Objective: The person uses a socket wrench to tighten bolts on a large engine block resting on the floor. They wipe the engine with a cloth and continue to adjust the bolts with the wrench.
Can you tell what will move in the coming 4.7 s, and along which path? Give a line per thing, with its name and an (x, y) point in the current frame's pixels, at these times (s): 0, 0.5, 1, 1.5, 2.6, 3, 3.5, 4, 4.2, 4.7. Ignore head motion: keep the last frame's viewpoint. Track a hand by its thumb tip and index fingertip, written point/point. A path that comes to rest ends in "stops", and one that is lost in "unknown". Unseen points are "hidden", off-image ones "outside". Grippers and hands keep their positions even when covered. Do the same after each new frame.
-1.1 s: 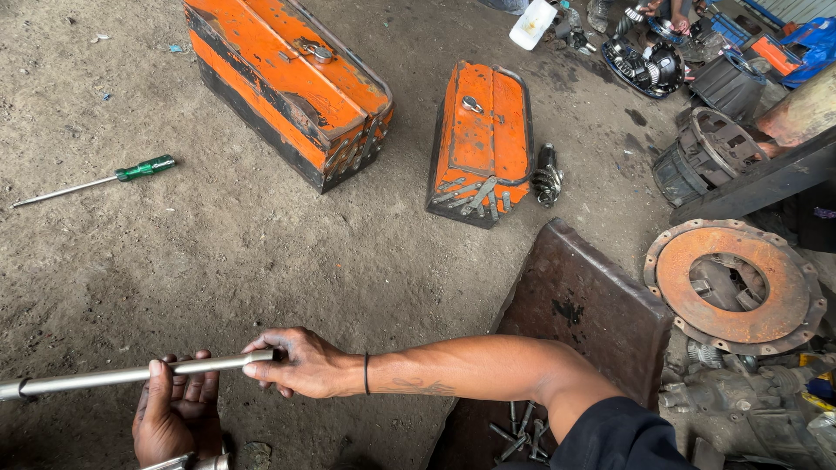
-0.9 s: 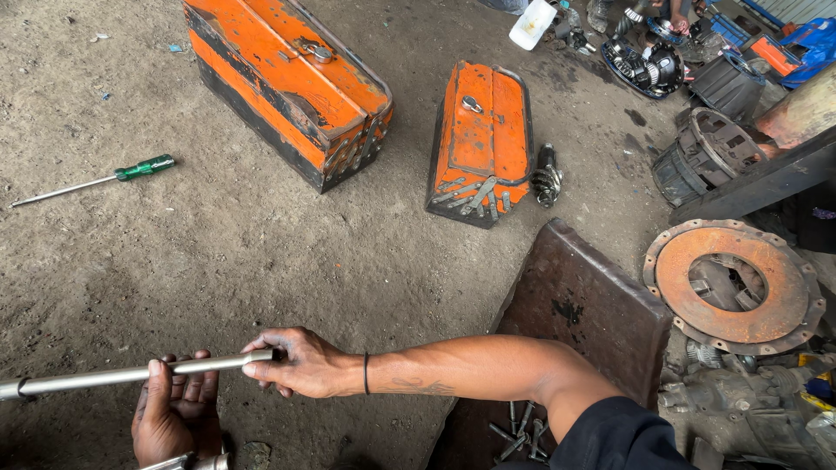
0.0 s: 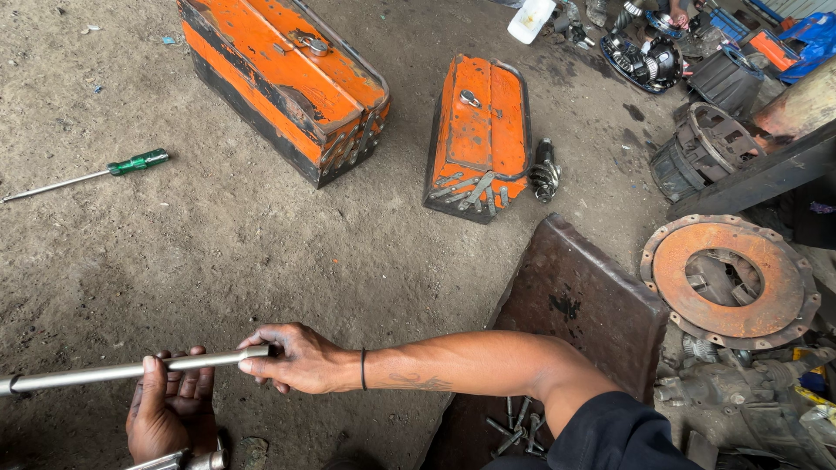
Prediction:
long steel socket extension bar: (115, 372) (115, 373) (115, 372) (114, 373) (110, 372) (103, 377) (178, 340) (150, 379) (154, 389) (271, 364)
small steel bolt: hidden hidden hidden hidden hidden hidden hidden outside outside (147, 336)
left hand: (142, 364)/(163, 359) (143, 364)/(165, 361) (145, 363)/(166, 362) (144, 364)/(165, 362) (138, 368)/(157, 355) (124, 378)/(129, 353) (137, 356)/(160, 322) (51, 402)/(72, 365) (23, 420)/(42, 376) (270, 355)/(279, 347)
right hand: (246, 367)/(241, 357) (245, 368)/(241, 358) (247, 367)/(242, 357) (246, 368)/(242, 357) (250, 362)/(247, 353) (247, 360)/(240, 364) (280, 345)/(272, 333) (266, 365)/(257, 355) (282, 372)/(274, 361) (273, 294)/(266, 289)

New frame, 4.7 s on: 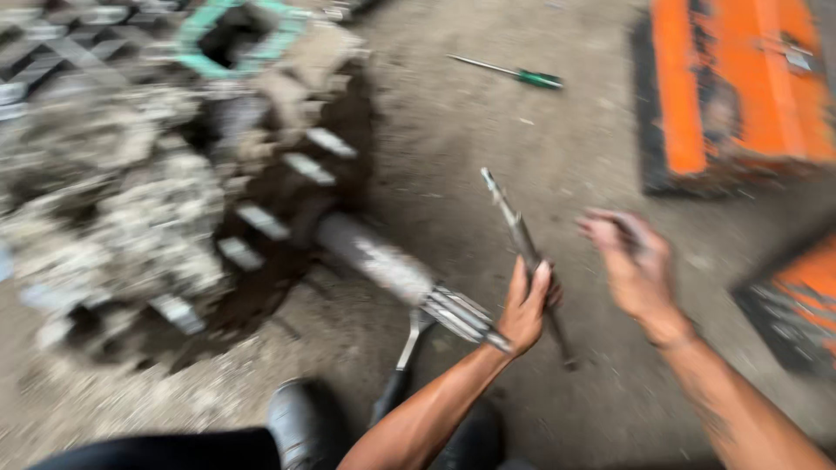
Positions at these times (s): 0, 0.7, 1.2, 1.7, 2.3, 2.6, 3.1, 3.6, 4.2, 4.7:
long steel socket extension bar: (533, 272) (562, 319) (491, 231) (461, 180) (477, 174) (470, 149) (432, 144) (437, 142) (474, 148) (468, 148)
left hand: (541, 265)/(547, 264) (575, 304)/(574, 280) (510, 232)/(499, 233) (431, 159)/(427, 132) (419, 147)/(424, 123) (447, 273)/(449, 260) (437, 190)/(443, 158) (459, 126)/(446, 152) (475, 125)/(475, 135) (459, 127)/(455, 132)
right hand: (597, 225)/(587, 214) (650, 237)/(650, 242) (582, 405)/(583, 401) (503, 231)/(501, 212) (504, 192)/(503, 193) (502, 180)/(509, 158) (475, 178)/(486, 145) (486, 174)/(494, 158) (535, 193)/(544, 185) (529, 190)/(536, 191)

